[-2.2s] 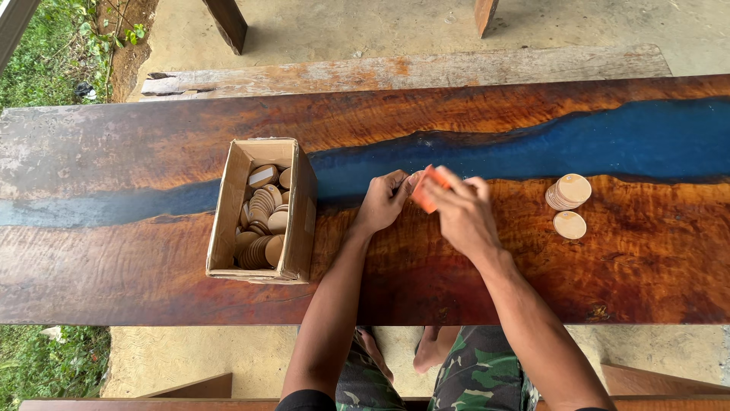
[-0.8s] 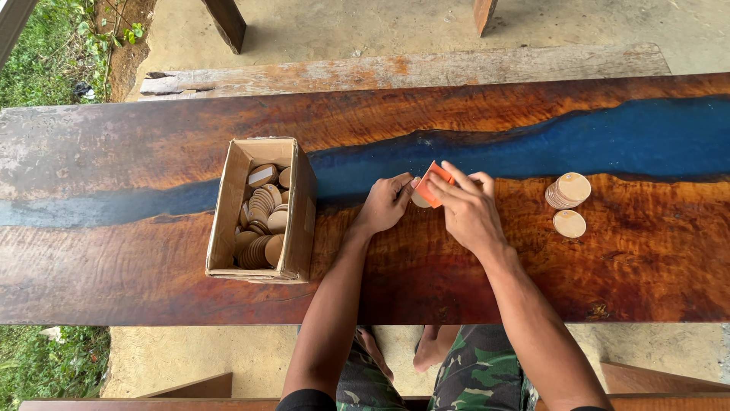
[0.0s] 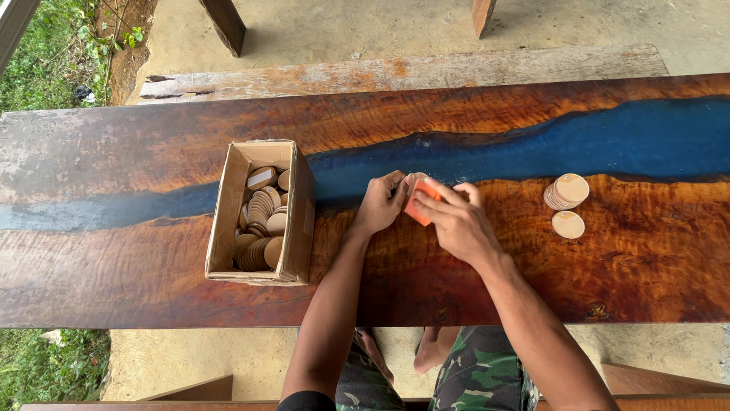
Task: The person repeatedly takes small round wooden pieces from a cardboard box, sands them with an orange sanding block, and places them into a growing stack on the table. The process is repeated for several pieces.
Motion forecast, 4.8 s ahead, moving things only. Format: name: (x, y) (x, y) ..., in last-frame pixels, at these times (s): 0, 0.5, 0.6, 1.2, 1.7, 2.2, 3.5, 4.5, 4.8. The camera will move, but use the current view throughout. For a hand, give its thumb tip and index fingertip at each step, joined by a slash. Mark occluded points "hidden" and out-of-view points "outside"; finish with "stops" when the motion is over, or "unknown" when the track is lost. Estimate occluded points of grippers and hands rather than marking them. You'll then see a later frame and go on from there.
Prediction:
orange sanding pad: (421, 202) (431, 188) (426, 196) (435, 187) (420, 203) (436, 185) (430, 208) stops
round wooden disc: (416, 184) (417, 193) (414, 187) (418, 190) (418, 182) (421, 199) (426, 189) (459, 184) (554, 215)
right hand: (437, 211)/(415, 207) (444, 200)/(424, 193) (443, 205)/(419, 200) (447, 200)/(427, 191) (433, 213)/(413, 207) (449, 198)/(430, 188) (420, 208)/(434, 175) (445, 198)/(461, 169) (533, 225)/(560, 207)

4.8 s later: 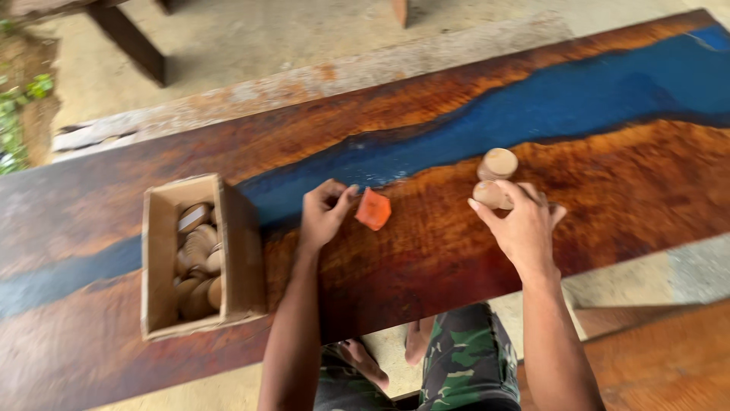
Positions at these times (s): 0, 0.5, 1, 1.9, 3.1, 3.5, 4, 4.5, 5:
round wooden disc: (490, 194) (510, 198) (503, 200) stops
round wooden disc: hidden hidden hidden hidden hidden (199, 223) (353, 177) (374, 190) (356, 192)
left hand: (353, 188)/(351, 200) (349, 182)/(350, 196) (330, 186)/(334, 192) unknown
right hand: (472, 208)/(494, 186) (494, 207)/(520, 190) (394, 210)/(398, 185) (367, 214)/(372, 186) (225, 210)/(231, 207) (196, 219)/(205, 220) (354, 163)/(356, 169) (379, 176)/(367, 171) (362, 210)/(357, 176)

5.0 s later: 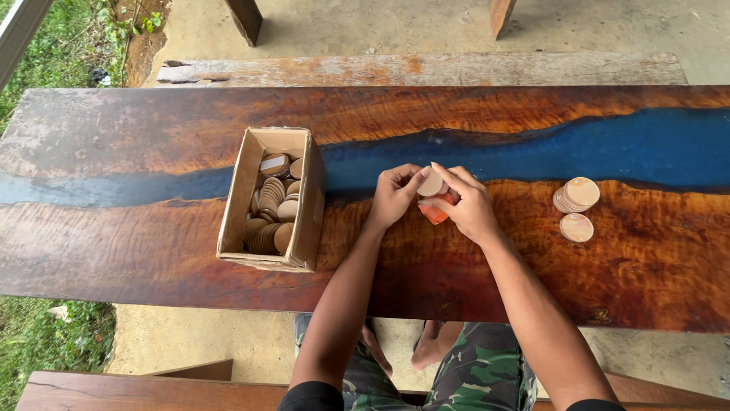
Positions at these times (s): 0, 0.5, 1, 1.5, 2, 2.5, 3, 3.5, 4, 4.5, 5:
orange sanding pad: (436, 209) (436, 209) (436, 209) (436, 209) (436, 209) (436, 209) (436, 209) (434, 200) (448, 171) (433, 189) (445, 178)
left hand: (429, 168)/(432, 180) (426, 178)/(423, 195) (431, 172)/(433, 194) (428, 169)/(432, 189) (430, 176)/(437, 174) (422, 170)/(420, 191) (428, 170)/(432, 177) (418, 166)/(423, 164) (426, 174)/(427, 181) stops
right hand: (428, 202)/(433, 167) (433, 198)/(435, 172) (431, 202)/(436, 170) (431, 197)/(441, 163) (439, 184)/(442, 170) (434, 194)/(440, 169) (435, 194)/(438, 175) (437, 211)/(437, 198) (458, 183)/(449, 176) (447, 197)/(431, 198) (455, 194)/(436, 188)

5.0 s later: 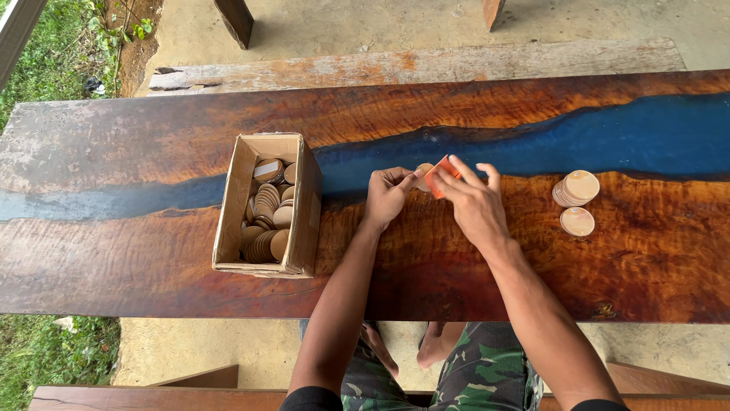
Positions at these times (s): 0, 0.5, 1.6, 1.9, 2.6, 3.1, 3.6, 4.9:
orange sanding pad: (441, 177) (427, 189) (431, 185) (429, 190) (432, 189) (435, 184) (432, 191) (426, 194)
right hand: (453, 192)/(433, 187) (442, 201)/(423, 192) (446, 197)/(429, 196) (444, 200)/(427, 199) (447, 197)/(429, 198) (449, 195)/(428, 192) (447, 199)/(423, 195) (443, 199)/(424, 200)

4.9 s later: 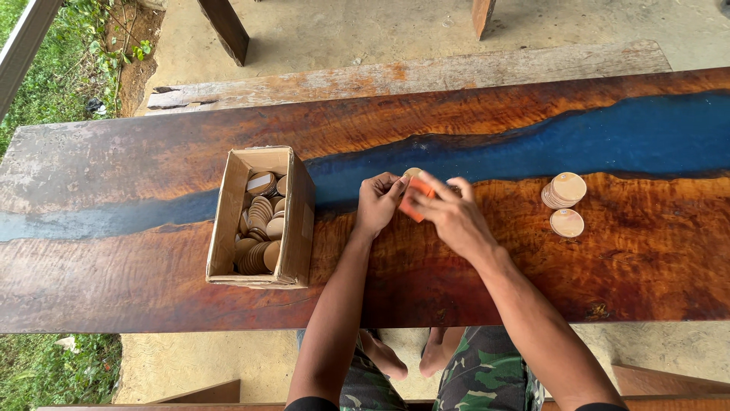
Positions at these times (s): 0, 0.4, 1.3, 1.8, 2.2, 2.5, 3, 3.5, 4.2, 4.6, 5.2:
orange sanding pad: (416, 199) (414, 200) (429, 183) (421, 197) (427, 189) (421, 195) (426, 190) (413, 199) (414, 198) (422, 187) (416, 199)
round wooden disc: (413, 178) (413, 177) (413, 182) (413, 191) (412, 197) (409, 182) (412, 179) (413, 175) (412, 176) (409, 184) (411, 188)

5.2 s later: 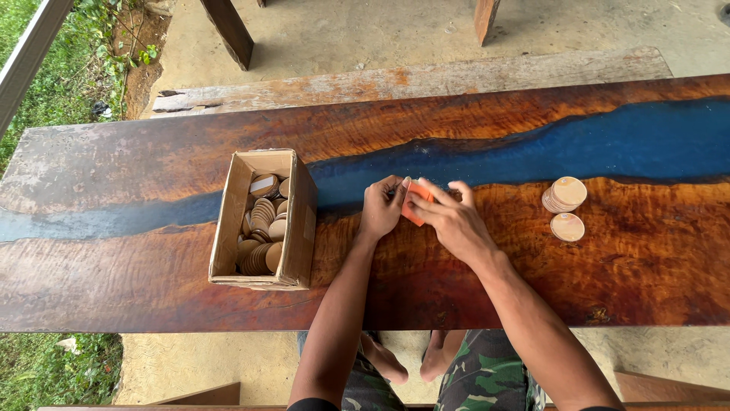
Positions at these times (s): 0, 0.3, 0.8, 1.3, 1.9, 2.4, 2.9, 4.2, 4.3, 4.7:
orange sanding pad: (416, 202) (415, 203) (430, 188) (424, 195) (419, 195) (420, 197) (428, 187) (440, 179) (444, 179) (440, 189)
round wooden disc: (412, 191) (413, 193) (415, 197) (413, 189) (411, 179) (412, 181) (412, 184) (407, 181) (406, 177) (398, 174)
left hand: (407, 180)/(412, 193) (405, 178)/(411, 190) (408, 179)/(414, 192) (405, 179)/(412, 189) (406, 179)/(408, 189) (406, 181)/(408, 194) (406, 181)/(406, 195) (397, 172)/(404, 179) (397, 172)/(403, 177) (393, 172)/(401, 173)
right hand: (433, 211)/(417, 211) (434, 211)/(414, 211) (443, 201)/(421, 196) (440, 205)/(417, 201) (438, 207)/(419, 204) (438, 209)/(417, 203) (439, 204)/(420, 198) (451, 197)/(433, 184) (455, 198)/(439, 182) (454, 185)/(441, 174)

